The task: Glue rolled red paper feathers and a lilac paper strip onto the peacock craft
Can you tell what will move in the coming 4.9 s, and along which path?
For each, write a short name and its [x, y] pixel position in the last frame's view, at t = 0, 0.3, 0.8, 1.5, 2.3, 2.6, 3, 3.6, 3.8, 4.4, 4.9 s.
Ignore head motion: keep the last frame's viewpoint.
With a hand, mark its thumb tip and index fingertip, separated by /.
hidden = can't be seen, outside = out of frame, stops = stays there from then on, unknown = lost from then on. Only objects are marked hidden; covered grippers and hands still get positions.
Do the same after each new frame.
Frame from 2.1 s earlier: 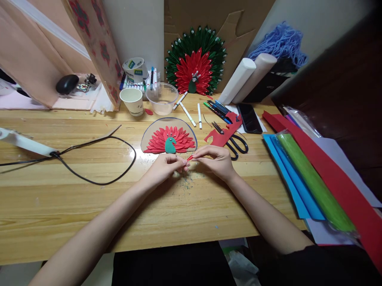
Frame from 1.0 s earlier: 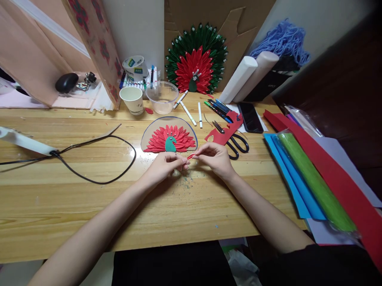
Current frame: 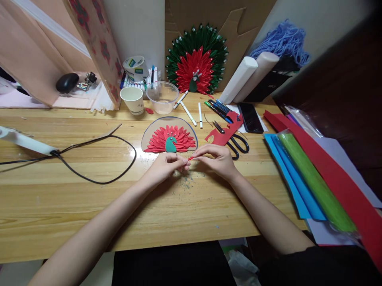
small rolled red paper feather: [190, 158] [191, 152] [191, 149] [190, 149] [192, 149] [189, 158] [188, 160] [187, 161] [187, 161] [194, 149] [191, 149]
left hand: [189, 160]/[190, 168] [187, 156]/[188, 161] [182, 152]/[183, 157] [182, 151]/[183, 159] [182, 152]/[184, 159] [189, 156]/[191, 167] [189, 161]/[188, 166] [188, 159]/[187, 162] [187, 158]/[186, 160] [181, 150]/[180, 156] [180, 150]/[180, 156]
right hand: [196, 157]/[194, 158] [197, 153]/[196, 152] [194, 151]/[193, 151] [194, 150]/[192, 151] [197, 150]/[196, 151] [196, 160]/[193, 159] [193, 163]/[191, 164] [191, 165]/[189, 166] [191, 164]/[189, 166] [199, 150]/[198, 152] [194, 151]/[193, 153]

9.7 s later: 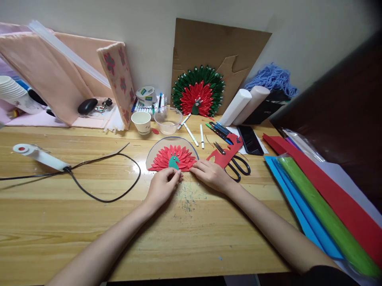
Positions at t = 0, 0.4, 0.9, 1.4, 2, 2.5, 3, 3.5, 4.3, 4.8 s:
small rolled red paper feather: [190, 168] [191, 169] [194, 168] [195, 168] [195, 178] [192, 178] [184, 170] [106, 173] outside [18, 198]
white hot glue gun: [39, 155] [39, 155] [39, 155] [39, 155] [39, 155] [39, 155] [39, 155] [39, 155] [29, 167] [46, 161]
left hand: [181, 172]/[183, 179] [181, 171]/[182, 179] [182, 172]/[182, 179] [182, 172]/[183, 179] [188, 184]/[195, 175] [180, 183]/[192, 175] [176, 178]/[184, 168] [106, 177]/[111, 172] outside/[9, 202] [17, 201]/[26, 198]
right hand: [195, 171]/[192, 171] [196, 171]/[191, 171] [198, 171]/[195, 172] [198, 170]/[195, 170] [204, 183]/[197, 185] [198, 180]/[196, 177] [192, 174]/[187, 173] [103, 173]/[112, 172] [44, 181]/[54, 168] [45, 173]/[57, 175]

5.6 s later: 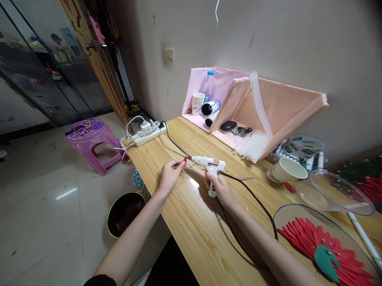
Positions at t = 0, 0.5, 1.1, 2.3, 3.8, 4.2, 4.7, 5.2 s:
small rolled red paper feather: [185, 160] [185, 161] [184, 161] [223, 163] outside outside outside outside
white hot glue gun: [211, 168] [211, 168] [211, 165] [204, 147] stops
left hand: [186, 163]/[186, 162] [186, 163]/[186, 162] [185, 163]/[185, 162] [230, 169]/[227, 164] [356, 253]/[355, 248] [325, 231]/[331, 234] [323, 231]/[330, 235] [322, 231]/[331, 235]
right hand: [207, 172]/[209, 185] [207, 172]/[209, 185] [208, 169]/[207, 175] [224, 163]/[223, 162] outside outside outside outside

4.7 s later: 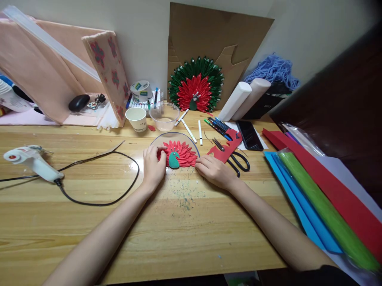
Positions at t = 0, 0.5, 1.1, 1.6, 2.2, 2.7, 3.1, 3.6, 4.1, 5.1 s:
right hand: [199, 167]/[196, 169] [199, 166]/[196, 168] [197, 166]/[192, 165] [194, 163]/[194, 165] [193, 163]/[193, 166] [192, 163]/[193, 165] [193, 163]/[194, 166] [195, 163]/[194, 165] [193, 164]/[191, 167] [195, 162]/[193, 165]

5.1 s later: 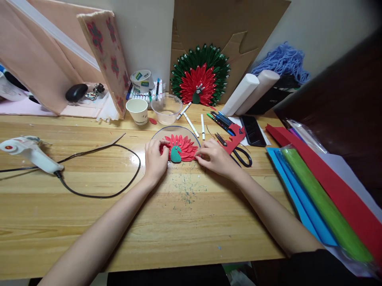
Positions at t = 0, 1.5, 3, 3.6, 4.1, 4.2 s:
small rolled red paper feather: [192, 158] [193, 163] [202, 166] stops
red peacock craft on semicircular cardboard: [175, 145] [173, 143] [180, 155] stops
cut red paper scrap: [233, 141] [233, 141] [227, 139] [155, 97] [170, 103] [170, 103]
left hand: [165, 147]/[170, 145] [147, 130]/[153, 132] [150, 144]/[154, 137] [148, 146]/[153, 139] [176, 159]/[185, 151] [195, 169]/[207, 163]
right hand: [197, 157]/[195, 159] [196, 150]/[200, 155] [227, 139]/[227, 139] [163, 91]/[162, 91] [247, 125]/[255, 120] [248, 129]/[258, 124]

